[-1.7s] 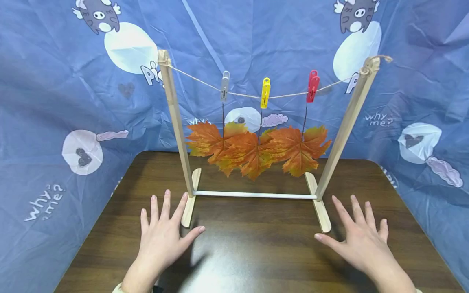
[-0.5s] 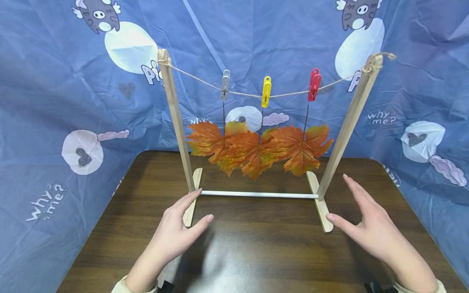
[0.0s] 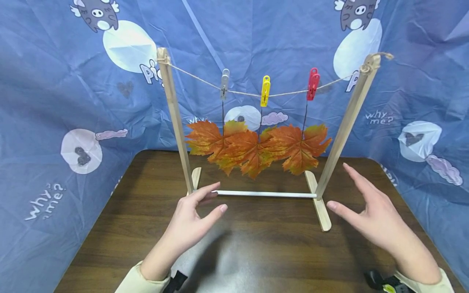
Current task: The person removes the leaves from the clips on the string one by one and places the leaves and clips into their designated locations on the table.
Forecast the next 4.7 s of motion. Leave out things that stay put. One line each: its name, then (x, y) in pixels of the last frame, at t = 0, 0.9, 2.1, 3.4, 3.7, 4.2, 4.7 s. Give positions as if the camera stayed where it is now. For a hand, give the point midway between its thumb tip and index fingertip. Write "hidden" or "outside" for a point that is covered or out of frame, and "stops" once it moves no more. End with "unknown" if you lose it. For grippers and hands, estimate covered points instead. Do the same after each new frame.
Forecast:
left hand: (222, 193) (253, 176) (285, 136) (302, 113) (303, 113) (305, 115) (308, 121)
right hand: (329, 181) (328, 158) (327, 102) (308, 77) (306, 79) (307, 82) (315, 70)

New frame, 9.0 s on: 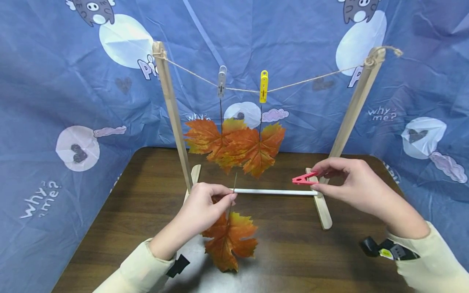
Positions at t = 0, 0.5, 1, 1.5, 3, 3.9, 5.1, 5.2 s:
red clothespin: (305, 179) (302, 191) (296, 198) (292, 204) (288, 212) stops
orange maple leaf: (229, 238) (219, 244) (211, 251) (208, 256) (211, 264) stops
left hand: (234, 195) (226, 200) (222, 203) (220, 210) (220, 221) (221, 223) (225, 203) (226, 202)
right hand: (305, 178) (301, 189) (295, 198) (291, 203) (287, 211) (289, 213) (288, 202) (287, 201)

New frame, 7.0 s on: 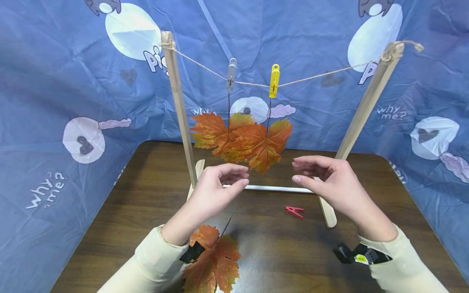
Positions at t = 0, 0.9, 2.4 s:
left hand: (246, 175) (255, 145) (265, 109)
right hand: (289, 169) (292, 132) (274, 72)

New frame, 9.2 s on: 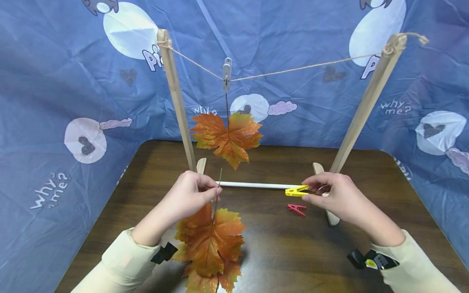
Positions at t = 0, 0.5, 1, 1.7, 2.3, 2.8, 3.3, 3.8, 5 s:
yellow clothespin: (297, 191) (295, 205) (297, 214) (296, 217) (296, 219) stops
orange maple leaf: (213, 240) (209, 252) (209, 256) (211, 258) stops
left hand: (220, 191) (214, 200) (215, 207) (217, 210) (218, 214) (219, 214) (217, 213) (218, 202) (225, 186)
right hand: (297, 190) (295, 205) (296, 215) (295, 218) (296, 220) (296, 222) (297, 221) (299, 216) (288, 194)

